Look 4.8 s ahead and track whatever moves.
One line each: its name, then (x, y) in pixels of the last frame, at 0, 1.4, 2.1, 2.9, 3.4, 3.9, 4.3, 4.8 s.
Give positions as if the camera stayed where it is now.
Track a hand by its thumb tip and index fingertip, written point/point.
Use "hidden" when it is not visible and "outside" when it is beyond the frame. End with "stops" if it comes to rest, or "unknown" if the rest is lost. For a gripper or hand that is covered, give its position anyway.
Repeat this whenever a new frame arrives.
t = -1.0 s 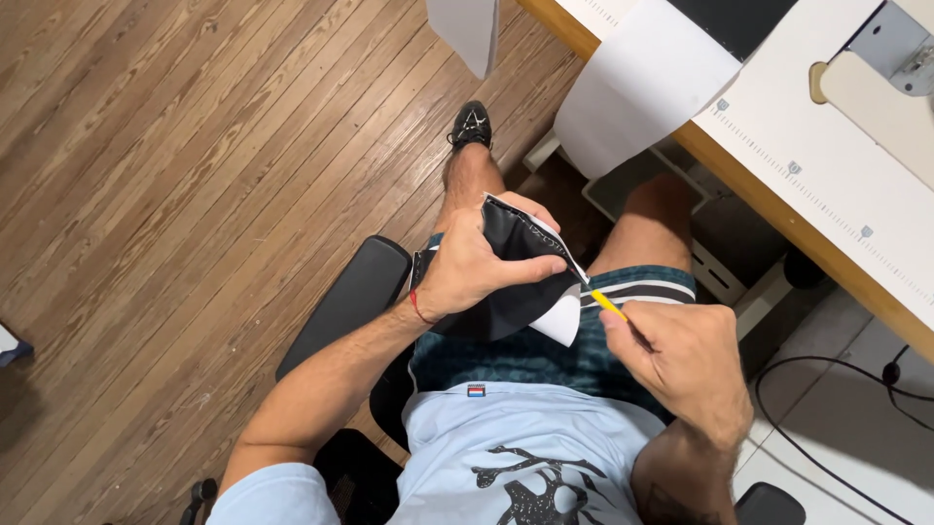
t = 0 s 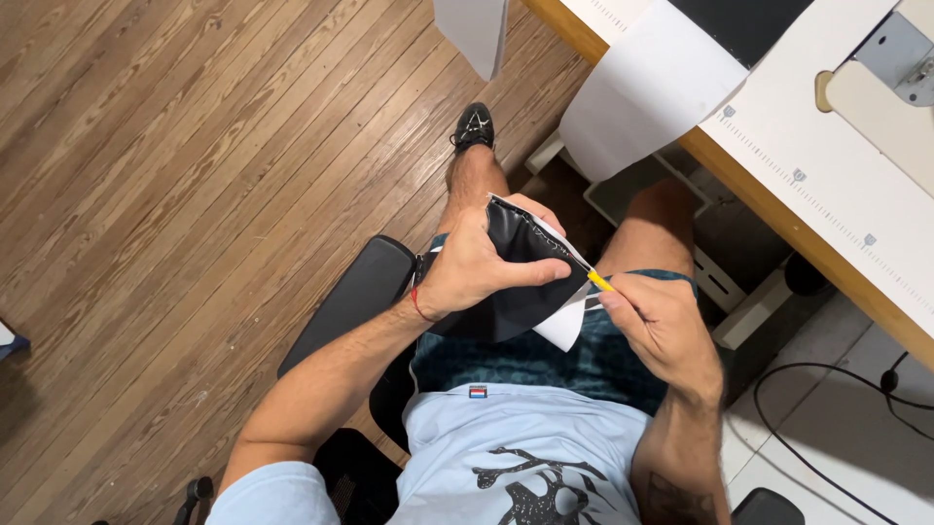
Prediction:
black and white stitched fabric piece: (525, 295) (544, 275) (578, 245) (599, 330) (587, 325) (586, 309) (573, 283) (576, 284)
yellow-handled seam ripper: (598, 280) (702, 220) (760, 203) (644, 200) (644, 203) (659, 157) (611, 318) (605, 316)
left hand: (569, 277)/(566, 235) (578, 289)/(575, 249) (588, 326)/(585, 241) (593, 322)/(587, 314) (587, 309)/(568, 310) (578, 295)/(577, 288) (558, 272)/(550, 257) (563, 284)/(559, 267)
right hand: (604, 285)/(618, 324) (602, 264)/(657, 258) (668, 230)/(702, 235) (608, 312)/(634, 251) (589, 307)/(645, 258) (603, 268)/(643, 207) (621, 328)/(654, 359) (607, 328)/(635, 350)

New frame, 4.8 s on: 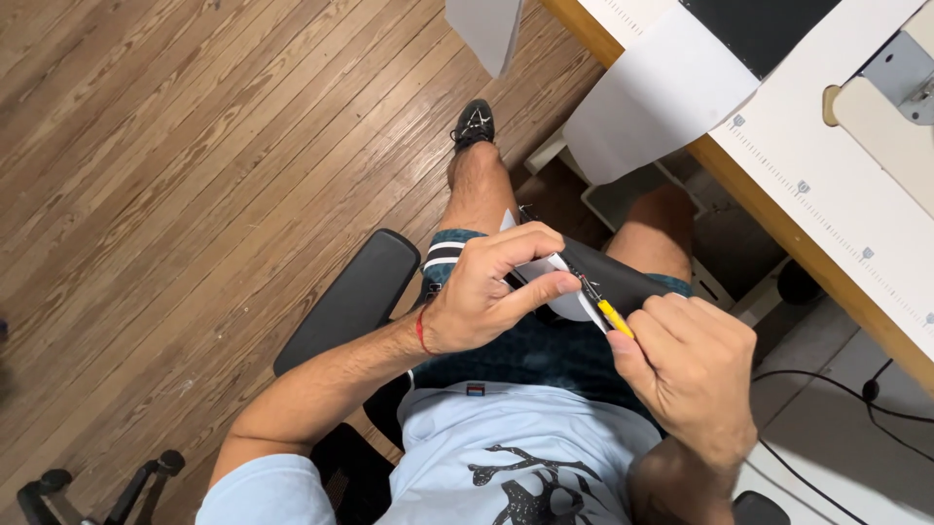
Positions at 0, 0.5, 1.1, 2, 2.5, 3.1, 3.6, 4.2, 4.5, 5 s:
black and white stitched fabric piece: (587, 283) (584, 285) (588, 286) (580, 286) (576, 291) (583, 288) (563, 331) (569, 344) (573, 339) (584, 306)
yellow-handled seam ripper: (613, 316) (612, 314) (618, 321) (609, 311) (602, 303) (624, 301) (664, 253) (685, 300) (688, 265) (596, 319)
left hand: (575, 283)/(570, 266) (574, 281)/(566, 270) (573, 280)/(569, 268) (574, 280)/(569, 269) (580, 287)/(575, 276) (573, 266)/(568, 259) (572, 293)/(571, 278) (580, 302)/(569, 312) (582, 295)/(582, 307) (563, 269)/(570, 271)
right hand: (615, 328)/(641, 350) (618, 329)/(638, 348) (622, 334)/(645, 356) (615, 329)/(634, 347) (605, 318)/(625, 339) (634, 315)/(635, 338) (579, 302)/(636, 287) (581, 316)/(643, 324) (589, 301)/(651, 299) (604, 330)/(615, 359)

